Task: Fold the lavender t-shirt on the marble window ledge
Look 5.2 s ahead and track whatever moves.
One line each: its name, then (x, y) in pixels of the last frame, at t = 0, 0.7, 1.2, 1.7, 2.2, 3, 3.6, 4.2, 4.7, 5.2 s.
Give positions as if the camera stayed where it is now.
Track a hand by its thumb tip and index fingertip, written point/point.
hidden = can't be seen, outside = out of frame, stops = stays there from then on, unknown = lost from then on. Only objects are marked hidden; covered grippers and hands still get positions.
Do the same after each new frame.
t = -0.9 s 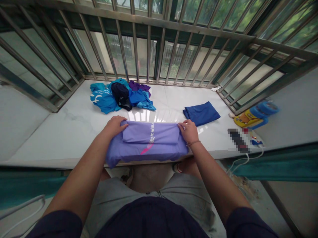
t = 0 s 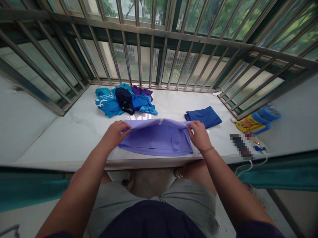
lavender t-shirt: (157, 136) (156, 139) (155, 140) (176, 145) (171, 147) (156, 177) (148, 122) (111, 93) stops
navy blue garment: (204, 117) (204, 117) (204, 117) (204, 117) (204, 117) (204, 117) (204, 117) (204, 117) (204, 117) (195, 121)
left hand: (130, 129)/(130, 129) (128, 138)/(127, 140) (124, 147)/(124, 147) (123, 144)/(121, 147) (122, 144)/(120, 148) (122, 148)/(137, 144) (138, 104)/(140, 105) (123, 129)/(119, 124) (123, 131)/(119, 126) (122, 131)/(118, 126)
right hand: (187, 127)/(185, 126) (185, 140)/(183, 139) (183, 149)/(189, 146) (191, 130)/(193, 128) (165, 160)/(154, 150) (163, 155)/(158, 149) (170, 143)/(171, 137) (170, 143)/(171, 138) (195, 125)/(196, 124) (185, 131)/(182, 129)

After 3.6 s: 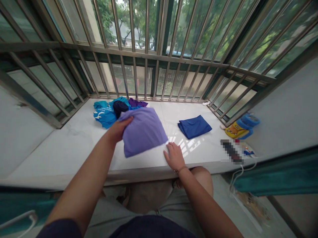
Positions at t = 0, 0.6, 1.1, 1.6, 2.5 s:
lavender t-shirt: (143, 131) (109, 106) stops
navy blue garment: (195, 126) (195, 126) (195, 126) (186, 129) (166, 144)
left hand: (134, 116)/(136, 116) (119, 139)/(116, 134) (119, 142)/(115, 136) (118, 142)/(115, 137) (133, 160)/(133, 147)
right hand: (165, 151)/(166, 146) (165, 151)/(166, 146) (188, 133)/(189, 132) (178, 139)/(176, 137) (154, 165)/(150, 158)

